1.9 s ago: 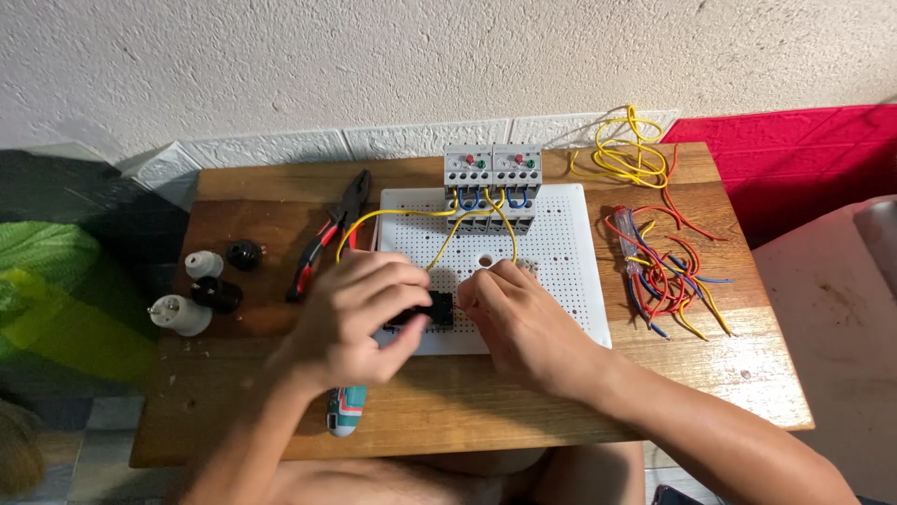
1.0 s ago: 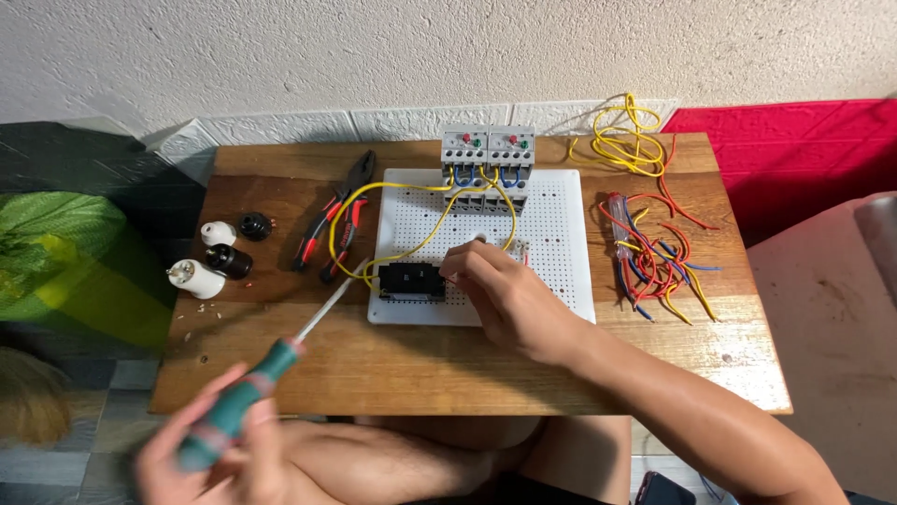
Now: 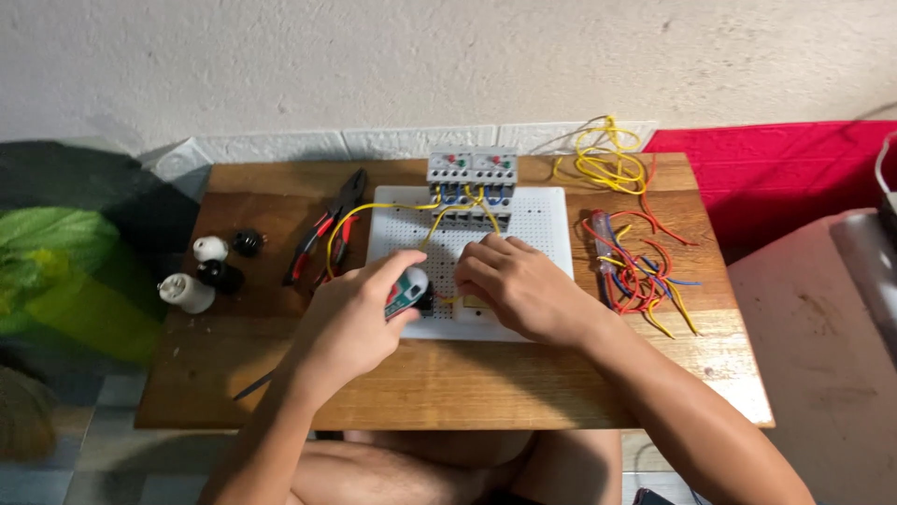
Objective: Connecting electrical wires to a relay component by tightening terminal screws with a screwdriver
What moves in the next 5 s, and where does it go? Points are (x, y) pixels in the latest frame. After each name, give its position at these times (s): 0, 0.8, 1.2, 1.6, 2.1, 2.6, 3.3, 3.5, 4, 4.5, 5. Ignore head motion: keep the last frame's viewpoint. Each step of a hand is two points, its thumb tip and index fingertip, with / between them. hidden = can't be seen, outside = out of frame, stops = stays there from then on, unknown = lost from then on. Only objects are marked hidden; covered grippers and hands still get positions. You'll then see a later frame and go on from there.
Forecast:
teal and red screwdriver: (401, 296) (420, 292) (421, 294) (422, 289) (330, 224) (471, 203) (436, 209) (463, 237) (429, 209) (424, 204) (425, 214)
left hand: (410, 319)/(422, 261) (428, 305)/(438, 265) (424, 306)/(438, 264) (422, 305)/(439, 261) (303, 192)/(303, 150) (438, 168)/(485, 156) (506, 197)/(440, 179) (479, 178)/(457, 195) (419, 194)/(419, 210) (412, 203)/(420, 196) (409, 214)/(464, 190)
right hand: (456, 286)/(466, 286) (472, 279)/(478, 285) (471, 294)/(475, 302) (467, 296)/(470, 298) (460, 291)/(464, 294) (462, 295)/(468, 295) (460, 293)/(468, 296) (461, 289)/(472, 296) (463, 294)/(470, 296) (480, 303)/(471, 304) (470, 292)/(467, 299)

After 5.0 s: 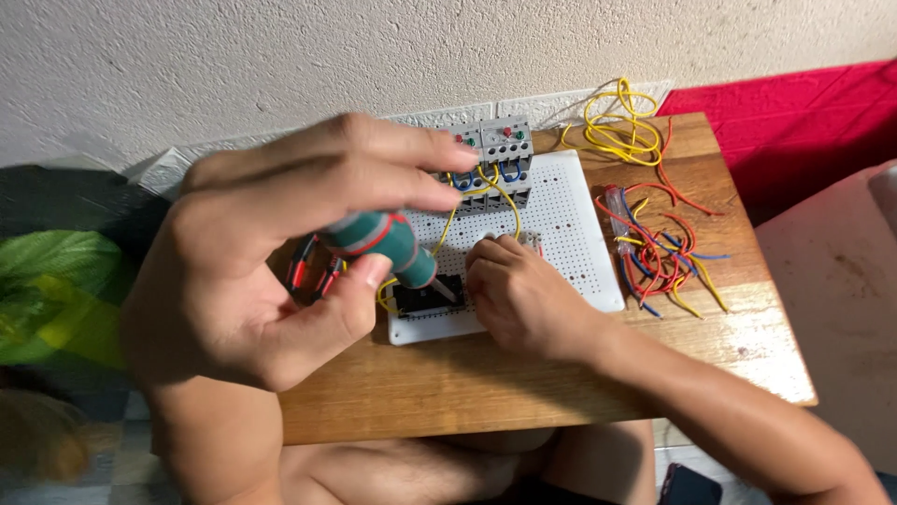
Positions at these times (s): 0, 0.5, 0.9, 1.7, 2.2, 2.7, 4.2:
teal and red screwdriver: (395, 248) (399, 200) (404, 195) (416, 191) (418, 189) (413, 182) (393, 186)
left hand: (381, 243)/(446, 204) (422, 203)/(459, 171) (430, 189)/(455, 119) (459, 170)/(459, 115) (462, 165)/(463, 110) (454, 158)/(456, 106) (412, 179)/(453, 108)

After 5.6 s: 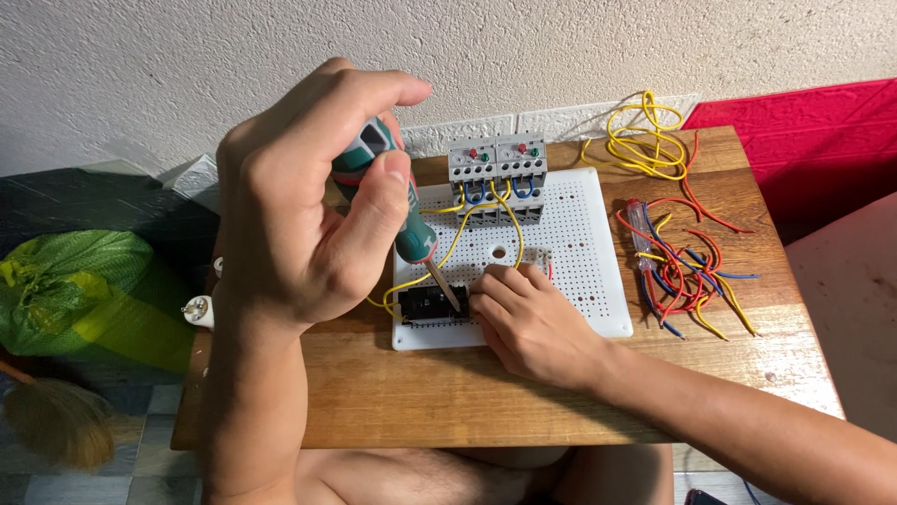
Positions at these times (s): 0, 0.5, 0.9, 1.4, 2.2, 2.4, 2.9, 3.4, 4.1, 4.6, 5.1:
teal and red screwdriver: (402, 217) (407, 216) (409, 216) (401, 220) (395, 199) (388, 214) (404, 216) (408, 203) (406, 210) (418, 200) (398, 209)
left hand: (392, 154)/(423, 103) (400, 152)/(427, 99) (400, 152)/(427, 99) (395, 156)/(421, 101) (450, 161)/(407, 46) (481, 196)/(412, 159) (500, 185)/(451, 149) (446, 185)/(437, 100) (503, 205)/(450, 131) (507, 192)/(459, 115) (475, 182)/(410, 155)

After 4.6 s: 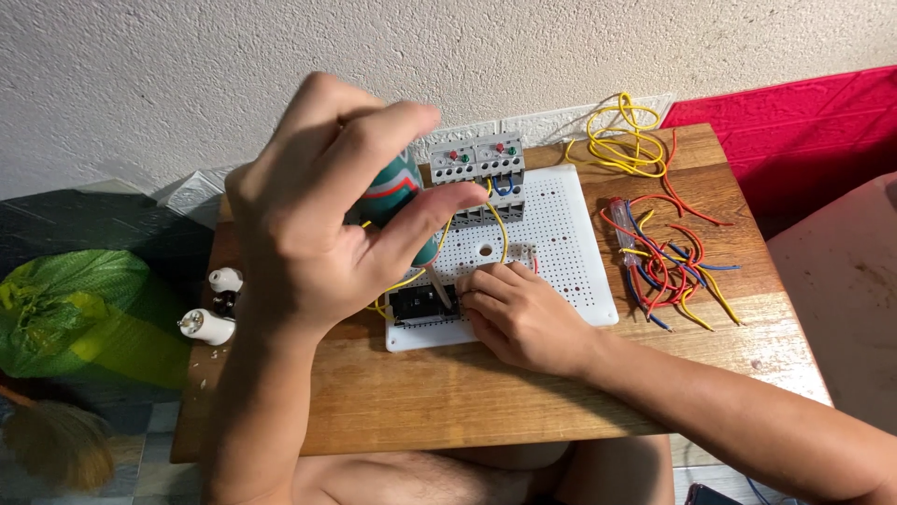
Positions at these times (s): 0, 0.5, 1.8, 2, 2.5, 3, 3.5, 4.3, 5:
teal and red screwdriver: (395, 199) (378, 209) (360, 208) (373, 226) (372, 228) (376, 227) (381, 220) (372, 212) (380, 218)
left hand: (478, 188)/(430, 119) (449, 181)/(386, 158) (430, 176)/(367, 180) (361, 212)/(388, 174) (463, 210)/(389, 187) (453, 210)/(412, 195) (462, 219)/(437, 154) (421, 191)/(407, 179) (426, 208)/(410, 191)

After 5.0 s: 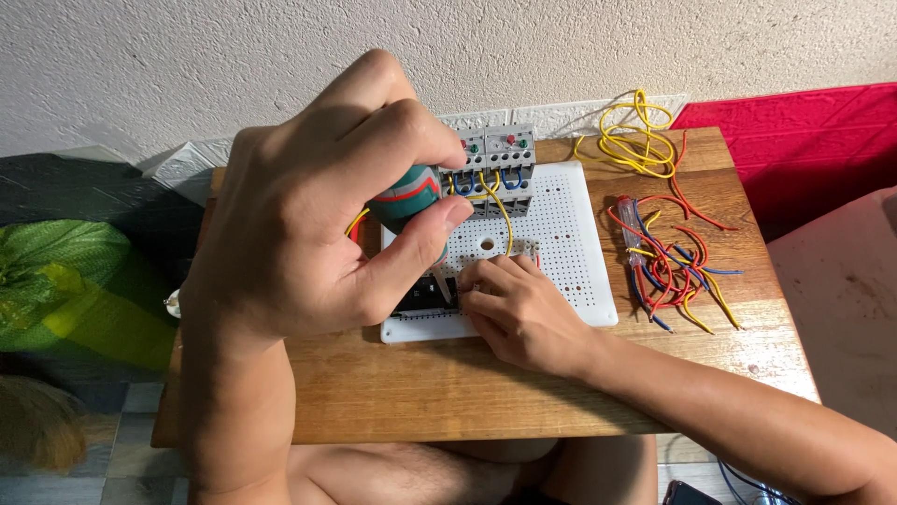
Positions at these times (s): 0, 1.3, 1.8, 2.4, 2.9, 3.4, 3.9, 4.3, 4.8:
teal and red screwdriver: (411, 201) (409, 188) (422, 188) (379, 209) (389, 246) (388, 254) (385, 275) (389, 214) (402, 244)
left hand: (460, 192)/(446, 173) (461, 164)/(443, 156) (438, 188)/(499, 59) (381, 145)/(446, 34) (404, 220)/(487, 104) (376, 158)/(419, 67) (394, 253)/(516, 202) (476, 180)/(435, 201) (445, 219)/(441, 251)

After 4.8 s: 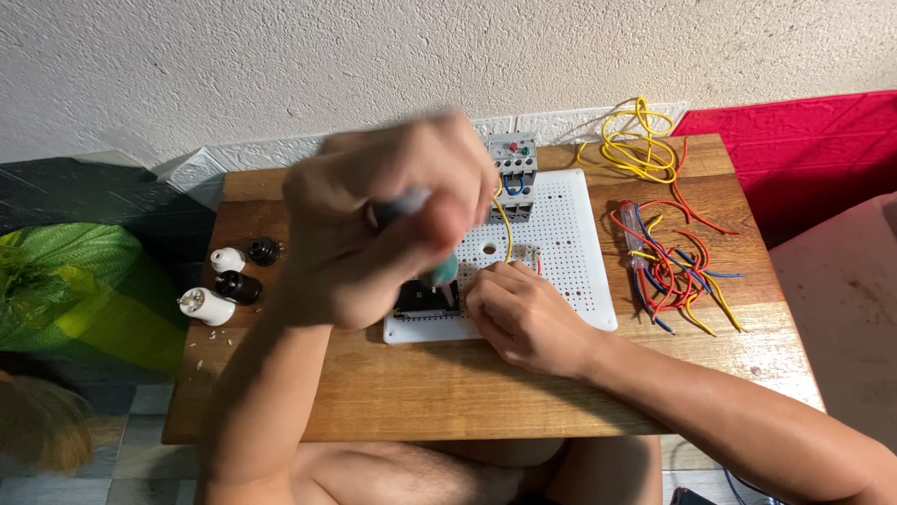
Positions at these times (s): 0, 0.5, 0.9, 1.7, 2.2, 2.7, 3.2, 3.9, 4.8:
teal and red screwdriver: (418, 231) (429, 197) (418, 185) (415, 178) (405, 163) (401, 159) (382, 199) (404, 188) (410, 205)
left hand: (458, 206)/(452, 241) (536, 193)/(465, 175) (496, 175)/(458, 169) (482, 118)/(427, 113) (457, 99)/(405, 98) (450, 98)/(405, 91) (484, 176)/(427, 111) (462, 135)/(444, 49) (446, 158)/(484, 88)
right hand: (471, 307)/(478, 318) (472, 307)/(479, 317) (472, 306)/(479, 318) (487, 311)/(465, 308) (486, 303)/(462, 296) (479, 294)/(456, 279) (481, 296)/(457, 283) (482, 296)/(458, 276) (479, 302)/(464, 285)

